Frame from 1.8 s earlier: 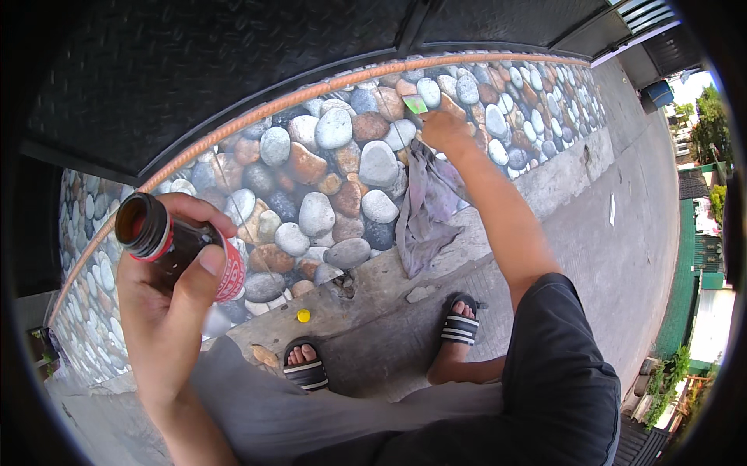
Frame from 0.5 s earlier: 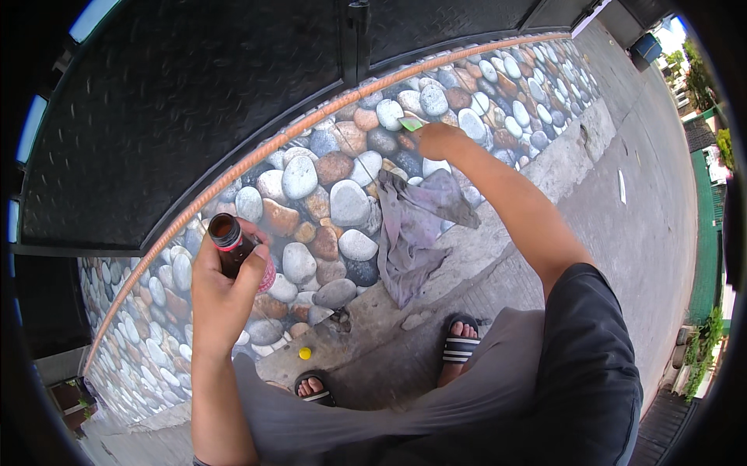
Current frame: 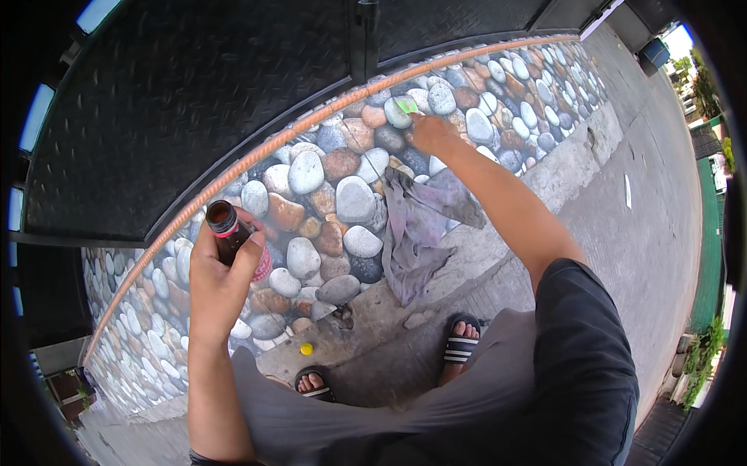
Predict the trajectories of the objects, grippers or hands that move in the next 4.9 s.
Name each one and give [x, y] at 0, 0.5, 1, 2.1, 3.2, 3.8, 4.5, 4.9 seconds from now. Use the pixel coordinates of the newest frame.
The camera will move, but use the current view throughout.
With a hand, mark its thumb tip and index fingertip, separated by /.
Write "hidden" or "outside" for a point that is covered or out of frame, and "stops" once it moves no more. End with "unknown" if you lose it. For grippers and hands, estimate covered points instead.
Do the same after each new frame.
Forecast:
brown glass thinner bottle with red label: [238, 242] [175, 254] [133, 296] [200, 313] [213, 314] stops
scraper with green-labelled blade: [411, 110] [353, 142] [289, 196] [269, 178] [265, 218] [260, 264] [312, 260] [327, 296]
left hand: [257, 237]/[252, 222] [184, 247]/[184, 228] [139, 290]/[136, 271] [207, 309]/[199, 301] [223, 309]/[206, 302] stops
right hand: [419, 129]/[415, 116] [372, 174]/[359, 149] [315, 221]/[300, 198] [279, 201]/[281, 182] [277, 242]/[276, 223] [274, 291]/[272, 270] [327, 293]/[319, 268] [348, 323]/[337, 297]

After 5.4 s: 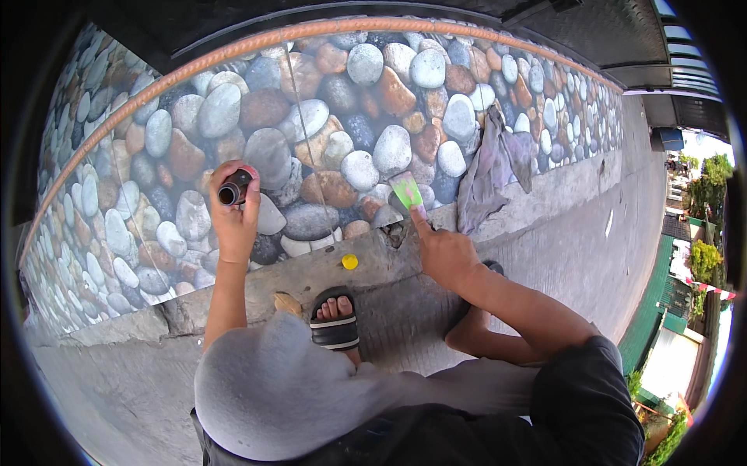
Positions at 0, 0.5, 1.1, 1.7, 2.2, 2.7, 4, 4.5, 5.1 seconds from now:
brown glass thinner bottle with red label: [236, 186] [235, 186] [243, 186] [253, 178] [254, 176] [243, 128] [561, 144] [565, 157] [566, 167]
scraper with green-labelled blade: [410, 198] [405, 199] [401, 194] [391, 159] [411, 137] [530, 174] [491, 151] stops
left hand: [255, 184]/[236, 167] [253, 184]/[238, 167] [263, 184]/[241, 169] [272, 176]/[245, 162] [276, 178]/[247, 159] [279, 133]/[262, 107] [557, 178]/[540, 100] [559, 191]/[544, 110] [563, 199]/[542, 114]
right hand: [427, 247]/[419, 210] [424, 250]/[415, 212] [422, 244]/[410, 205] [409, 196]/[395, 165] [424, 172]/[414, 143] [542, 201]/[533, 181] [497, 188]/[493, 161] [497, 183]/[495, 158] [494, 183]/[491, 155]

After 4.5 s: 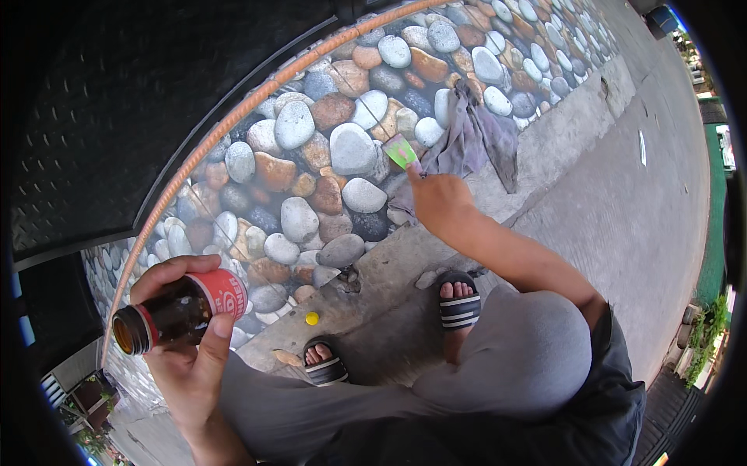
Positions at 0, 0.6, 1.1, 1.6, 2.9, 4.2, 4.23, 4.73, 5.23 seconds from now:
scraper with green-labelled blade: [405, 157] [406, 155] [395, 150] [394, 158] [426, 133] [376, 90] [374, 90] [378, 78] [366, 70]
grey-purple rag: [469, 143] [469, 143] [469, 143] [469, 143] [468, 153] [432, 182] stops
left hand: [233, 318]/[180, 262] [238, 325]/[183, 265] [223, 318]/[192, 277] [226, 319]/[196, 276] [245, 323]/[193, 264] [238, 322]/[187, 266] [238, 321]/[187, 266] [234, 325]/[185, 272] [223, 320]/[182, 273]
right hand: [426, 195]/[418, 165] [425, 195]/[413, 164] [412, 189]/[407, 160] [414, 174]/[421, 168] [437, 159]/[449, 161] [394, 110]/[387, 94] [394, 111]/[387, 95] [388, 92]/[386, 89] [374, 82]/[374, 69]

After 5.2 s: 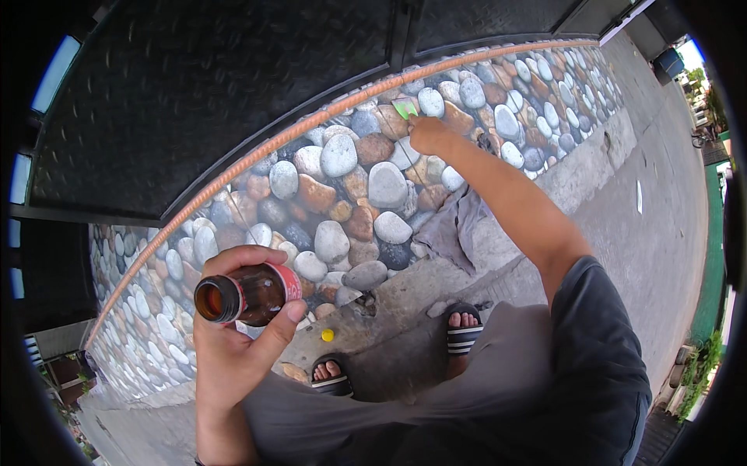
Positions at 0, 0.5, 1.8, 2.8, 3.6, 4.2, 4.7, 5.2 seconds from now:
brown glass thinner bottle with red label: [251, 294] [251, 276] [244, 284] [188, 290] [214, 308] [265, 291] [193, 363] [161, 370]
scraper with green-labelled blade: [409, 113] [388, 102] [400, 98] [303, 144] [519, 138] [467, 120] [356, 103] [306, 326]
grey-purple rag: [459, 221] [459, 221] [459, 221] [459, 221] [482, 209] [513, 221] [492, 250] [379, 280]
left hand: [304, 303]/[271, 255] [297, 286]/[268, 242] [292, 295]/[260, 248] [229, 295]/[202, 261] [256, 315]/[219, 265] [296, 304]/[272, 258] [242, 360]/[207, 311] [211, 372]/[160, 315]
right hand: [415, 126]/[415, 113] [394, 125]/[395, 106] [401, 116]/[405, 100] [320, 164]/[309, 142] [502, 156]/[517, 162] [465, 153]/[473, 151] [390, 154]/[398, 118] [337, 331]/[327, 314]

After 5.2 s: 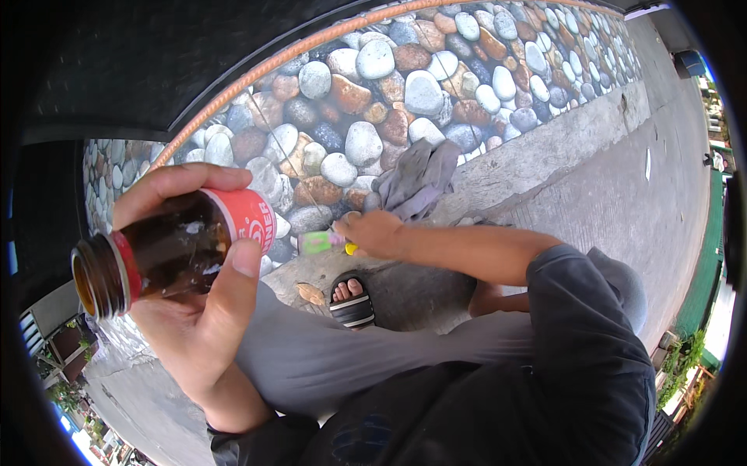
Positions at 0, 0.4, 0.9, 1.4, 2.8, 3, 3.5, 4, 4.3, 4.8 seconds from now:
brown glass thinner bottle with red label: [177, 247] [221, 178] outside hidden hidden hidden hidden hidden hidden hidden
scraper with green-labelled blade: [326, 240] [325, 232] [552, 53] hidden hidden hidden hidden hidden hidden [71, 393]
grey-purple rag: [416, 181] [425, 185] [693, 213] hidden hidden hidden hidden hidden hidden hidden
yellow bottle cap: [350, 248] [380, 235] [546, 164] hidden hidden hidden hidden hidden hidden hidden
left hand: [259, 238]/[189, 161] [285, 180]/[231, 127] [536, 433]/[613, 455] unknown
right hand: [360, 244]/[349, 226] [351, 244]/[343, 225] [547, 228]/[522, 172] unknown

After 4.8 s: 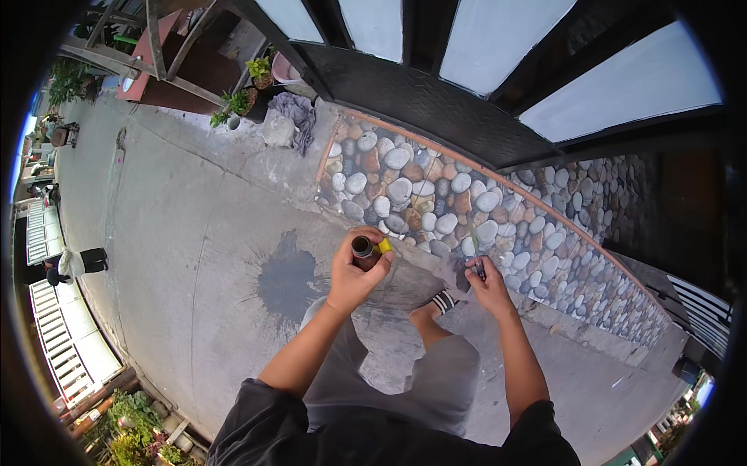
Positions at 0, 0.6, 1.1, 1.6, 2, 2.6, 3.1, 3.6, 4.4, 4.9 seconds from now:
brown glass thinner bottle with red label: [365, 253] [354, 189] [381, 166] [366, 173] [370, 182] [386, 185] [390, 188] [396, 183] stops
scraper with green-labelled blade: [476, 248] [405, 183] [402, 193] [402, 193] [402, 193] [402, 193] [402, 193] [402, 193] hidden hidden
grey-purple rag: [462, 274] [447, 221] [447, 209] [447, 217] [459, 218] [470, 216] [458, 211] [453, 214] [421, 201] [420, 202]
yellow bottle cap: [384, 246] [362, 179] [392, 158] [374, 163] [379, 174] [397, 182] [401, 188] [405, 186] hidden hidden
left hand: [391, 257]/[380, 242] [361, 183]/[354, 172] [391, 159]/[385, 146] [372, 166]/[369, 155] [377, 176]/[374, 164] [397, 188]/[394, 177] [404, 194]/[401, 184] [405, 193]/[401, 185] [399, 193]/[398, 181] [396, 191]/[394, 182]
right hand: [468, 273]/[470, 266] [411, 195]/[418, 191] [477, 175]/[484, 172] [468, 173]/[477, 164] [478, 181]/[490, 171] [496, 187]/[499, 183] [489, 186]/[486, 178] [467, 176]/[468, 172] [419, 180]/[423, 171] [418, 182]/[421, 174]

